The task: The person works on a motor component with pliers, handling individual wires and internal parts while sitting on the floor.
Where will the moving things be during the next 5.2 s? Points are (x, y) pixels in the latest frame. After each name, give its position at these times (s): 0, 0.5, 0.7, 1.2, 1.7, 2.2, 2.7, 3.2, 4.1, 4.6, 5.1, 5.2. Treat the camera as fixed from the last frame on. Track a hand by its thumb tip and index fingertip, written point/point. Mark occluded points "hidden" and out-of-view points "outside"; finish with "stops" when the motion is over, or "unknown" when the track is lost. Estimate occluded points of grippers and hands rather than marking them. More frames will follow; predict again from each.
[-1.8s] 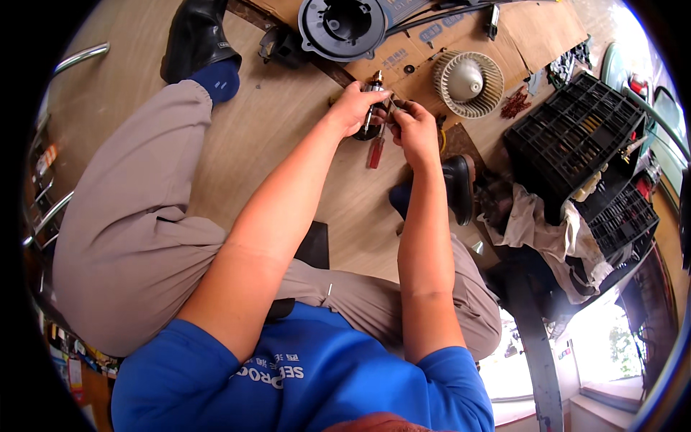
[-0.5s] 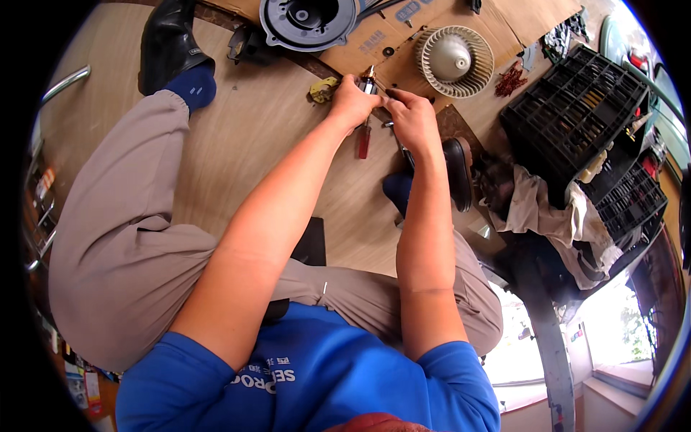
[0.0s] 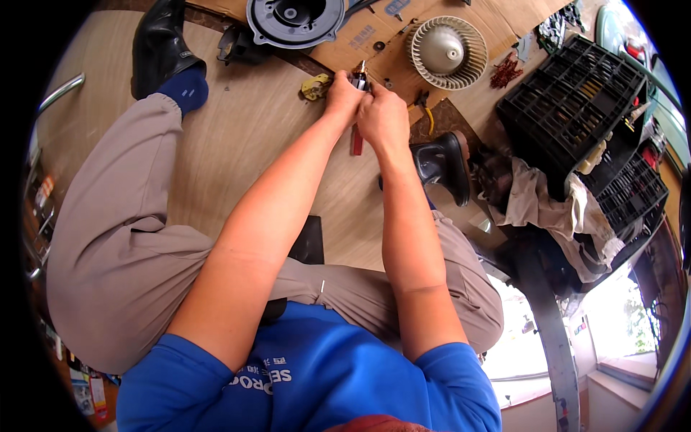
left hand: (371, 89)/(350, 77) (369, 88)/(350, 78) (366, 83)/(350, 77) (366, 84)/(350, 78) (369, 84)/(352, 78) (375, 83)/(352, 78) (362, 88)/(350, 81) (372, 91)/(350, 74) (379, 89)/(354, 78) (378, 87)/(356, 76) (372, 95)/(355, 76) (377, 101)/(362, 84)
right hand: (371, 94)/(370, 95) (370, 90)/(368, 92) (371, 89)/(368, 89) (373, 88)/(368, 87) (373, 86)/(369, 86) (382, 82)/(381, 93) (374, 84)/(364, 92) (380, 85)/(378, 96) (376, 83)/(384, 86) (375, 86)/(381, 89) (402, 83)/(408, 88) (401, 80)/(407, 85)

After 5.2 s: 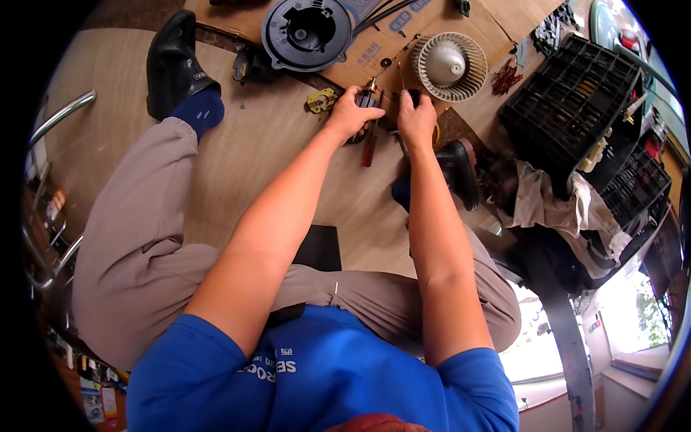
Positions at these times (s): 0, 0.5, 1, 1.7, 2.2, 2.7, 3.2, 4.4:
motor armature with copper windings: (368, 100) (357, 99) (388, 97) (461, 290) (420, 278) (412, 265) (400, 243) (377, 189)
yellow-handled cutting pliers: (435, 127) (414, 121) (480, 168) outside (535, 423) outside outside (500, 397)
left hand: (383, 114)/(368, 97) (375, 110)/(365, 92) (360, 38)/(404, 71) (461, 309)/(496, 254) (441, 295)/(447, 217) (448, 288)/(446, 199) (446, 262)/(433, 185) (440, 208)/(395, 157)
right hand: (405, 92)/(411, 96) (426, 120)/(432, 116) (471, 130)/(481, 125) (520, 323)/(493, 263) (434, 309)/(506, 228) (461, 281)/(531, 261) (443, 285)/(514, 253) (431, 246)/(460, 209)

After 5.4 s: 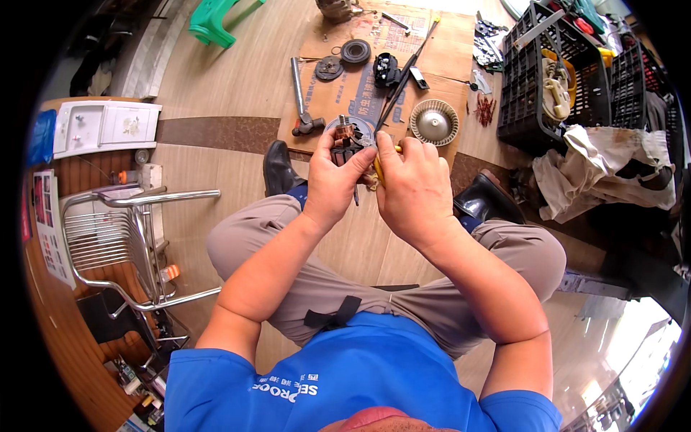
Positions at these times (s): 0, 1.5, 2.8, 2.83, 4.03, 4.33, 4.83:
motor armature with copper windings: (347, 152) (348, 151) (345, 153) (339, 150) (276, 114) (286, 106) (330, 142)
yellow-handled cutting pliers: (378, 164) (374, 165) (400, 167) (403, 179) (402, 179) (401, 146) (452, 106)
left hand: (372, 148)/(357, 131) (369, 144)/(360, 132) (369, 161)/(359, 150) (363, 155)/(354, 145) (271, 79)/(275, 78) (279, 75)/(283, 73) (328, 121)/(340, 109)
right hand: (387, 173)/(385, 136) (376, 183)/(382, 161) (418, 154)/(416, 143) (424, 149)/(423, 139) (416, 184)/(419, 184) (407, 154)/(413, 152) (473, 140)/(444, 115)

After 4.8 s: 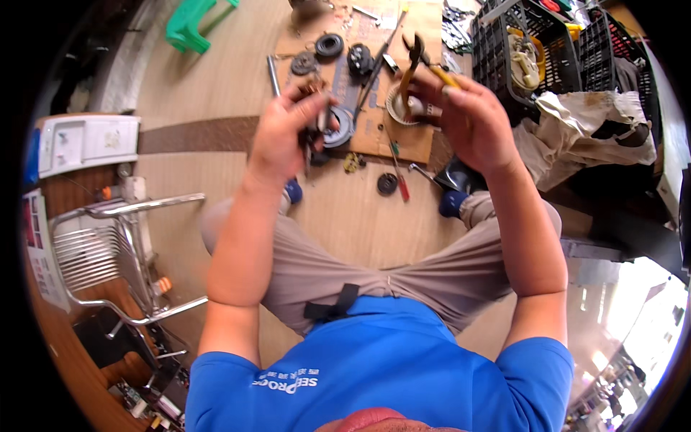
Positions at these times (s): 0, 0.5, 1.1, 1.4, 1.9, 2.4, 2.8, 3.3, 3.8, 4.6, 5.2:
motor armature with copper windings: (314, 113) (338, 117) (341, 121) (343, 127) (340, 135) (339, 142) (336, 146) (334, 141) (334, 141) (336, 135) (338, 140)
yellow-handled cutting pliers: (423, 67) (377, 125) (383, 149) (387, 157) (385, 164) (381, 169) (378, 172) (375, 167) (375, 167) (370, 155) (373, 164)
left hand: (312, 93)/(321, 84) (353, 114)/(348, 90) (364, 140)/(354, 102) (363, 152)/(356, 111) (360, 158)/(355, 118) (365, 164)/(356, 126) (364, 166)/(349, 133) (361, 159)/(345, 127) (364, 158)/(346, 128) (357, 147)/(349, 123) (356, 156)/(349, 128)
right hand: (445, 93)/(417, 76) (406, 134)/(374, 130) (405, 185)/(368, 158) (406, 191)/(370, 172) (398, 186)/(371, 179) (390, 175)/(373, 179) (380, 179)/(369, 184) (377, 171)/(366, 174) (370, 177)/(372, 189) (374, 169)/(357, 171) (385, 183)/(361, 185)

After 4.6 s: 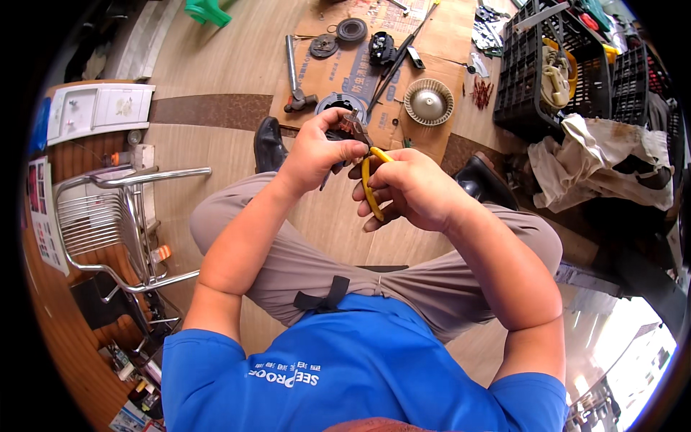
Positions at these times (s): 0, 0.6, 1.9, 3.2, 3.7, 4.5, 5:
motor armature with copper windings: (341, 134) (343, 140) (343, 147) (362, 143) (361, 146) (368, 149) (361, 145)
yellow-handled cutting pliers: (373, 163) (375, 174) (371, 183) (395, 177) (394, 179) (400, 187) (391, 182)
left hand: (361, 151)/(357, 122) (360, 160)/(357, 127) (366, 175)/(362, 139) (384, 170)/(377, 138) (383, 174)/(375, 140) (385, 176)/(383, 144) (382, 171)/(377, 139)
right hand: (375, 180)/(357, 178) (383, 197)/(360, 193) (375, 191)/(355, 193) (414, 210)/(380, 189) (413, 204)/(380, 189) (401, 189)/(380, 186) (406, 215)/(373, 187)

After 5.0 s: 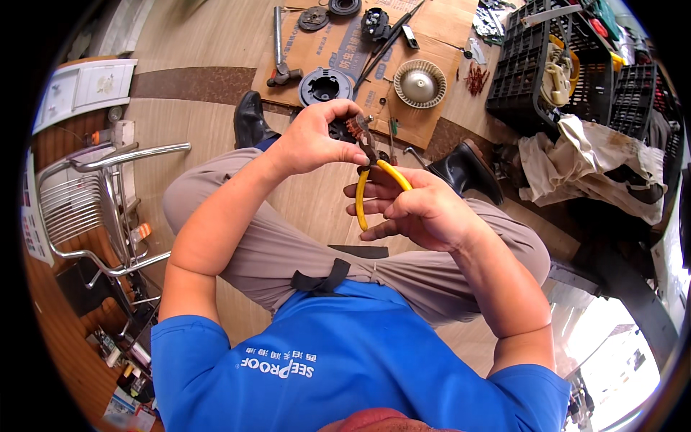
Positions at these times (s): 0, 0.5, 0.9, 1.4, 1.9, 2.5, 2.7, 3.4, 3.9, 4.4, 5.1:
motor armature with copper windings: (344, 130) (343, 133) (342, 138) (343, 143) (345, 144) (340, 144) (340, 135) (335, 141) (338, 136) (341, 128) (341, 130)
yellow-handled cutting pliers: (375, 173) (376, 178) (375, 183) (376, 190) (378, 187) (376, 185) (376, 179) (368, 173) (374, 179) (375, 172) (371, 157)
left hand: (366, 159)/(363, 123) (360, 168)/(361, 128) (361, 173)/(355, 134) (359, 176)/(356, 138) (365, 175)/(360, 140) (358, 176)/(354, 137) (356, 167)/(352, 130) (326, 114)/(353, 123) (356, 166)/(353, 128) (358, 157)/(359, 122) (356, 133)/(360, 110)
right hand: (389, 211)/(356, 176) (390, 215)/(359, 181) (392, 214)/(359, 185) (384, 203)/(361, 189) (388, 202)/(361, 188) (379, 202)/(360, 188) (378, 201)/(357, 185) (375, 189)/(354, 180) (374, 188)/(361, 185) (373, 188)/(361, 181) (371, 180)/(352, 160)

